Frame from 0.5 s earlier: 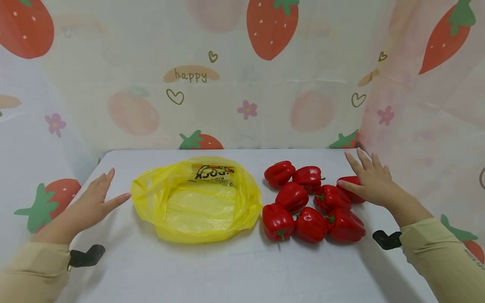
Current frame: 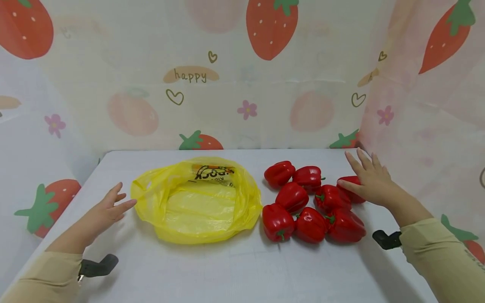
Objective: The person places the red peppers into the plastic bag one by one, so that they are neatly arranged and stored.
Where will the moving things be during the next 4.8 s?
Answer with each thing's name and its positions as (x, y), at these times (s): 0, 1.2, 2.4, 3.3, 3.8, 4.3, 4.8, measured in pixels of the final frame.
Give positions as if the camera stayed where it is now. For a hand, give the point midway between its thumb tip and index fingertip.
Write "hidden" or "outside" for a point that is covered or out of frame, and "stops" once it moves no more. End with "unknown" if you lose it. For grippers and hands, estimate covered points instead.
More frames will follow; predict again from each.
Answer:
left hand: (135, 189) (144, 198) stops
right hand: (332, 167) (333, 169) (340, 183) (339, 210) (339, 216) (339, 218) (342, 211)

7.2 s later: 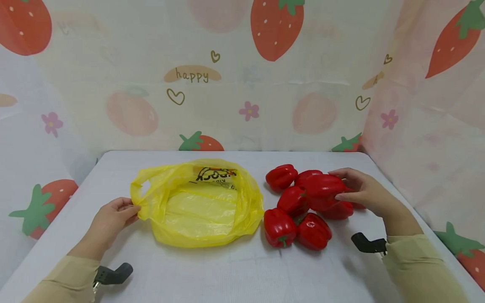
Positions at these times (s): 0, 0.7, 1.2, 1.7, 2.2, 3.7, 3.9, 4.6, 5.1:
red bell pepper: (325, 191) (275, 176) (242, 178) (213, 180) (195, 190) (197, 196) (200, 198) (203, 200) (203, 200)
right hand: (323, 183) (276, 167) (245, 168) (218, 170) (200, 179) (203, 184) (208, 188) (213, 184) (226, 171)

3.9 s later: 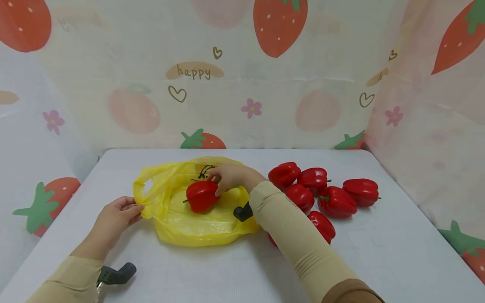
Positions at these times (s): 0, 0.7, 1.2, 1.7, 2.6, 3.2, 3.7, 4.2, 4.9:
right hand: (211, 186) (215, 182) (229, 169) (262, 160) (321, 163) (349, 171) (358, 178) (359, 182) (357, 186)

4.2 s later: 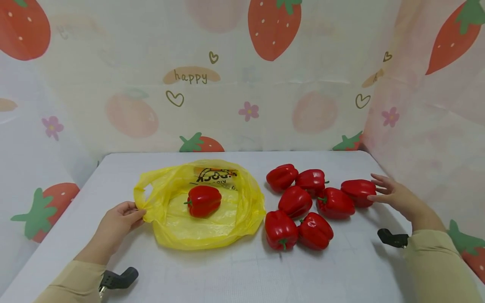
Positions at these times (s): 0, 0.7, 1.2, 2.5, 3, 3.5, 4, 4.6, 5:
red bell pepper: (358, 193) (359, 193) (358, 193) (360, 176) (344, 166) (325, 157) (306, 155) (283, 155) (269, 158)
right hand: (356, 183) (355, 187) (355, 188) (357, 173) (342, 163) (322, 155) (305, 153) (285, 153) (272, 155)

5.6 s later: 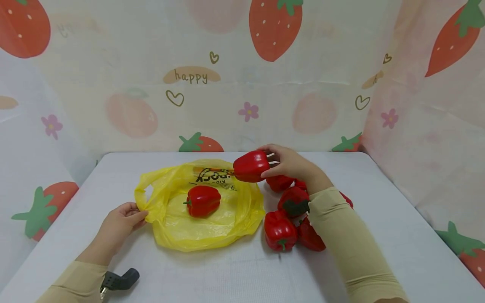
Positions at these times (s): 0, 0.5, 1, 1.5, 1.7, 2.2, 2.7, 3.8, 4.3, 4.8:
red bell pepper: (251, 166) (240, 172) (231, 180) (228, 186) (225, 186) (215, 191) (211, 198) (215, 206) (215, 208) (215, 211)
right hand: (254, 163) (243, 168) (235, 175) (232, 180) (229, 181) (219, 184) (216, 191) (216, 196) (218, 197) (221, 200)

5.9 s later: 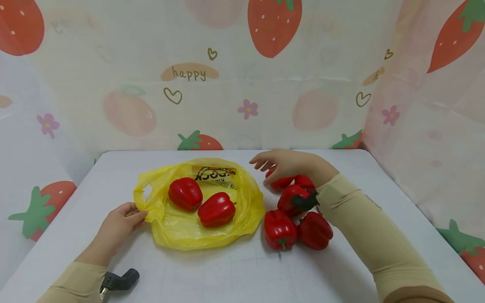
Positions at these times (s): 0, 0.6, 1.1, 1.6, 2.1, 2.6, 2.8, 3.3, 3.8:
right hand: (253, 173) (282, 166) (307, 171) (321, 180) (325, 188) (323, 194) stops

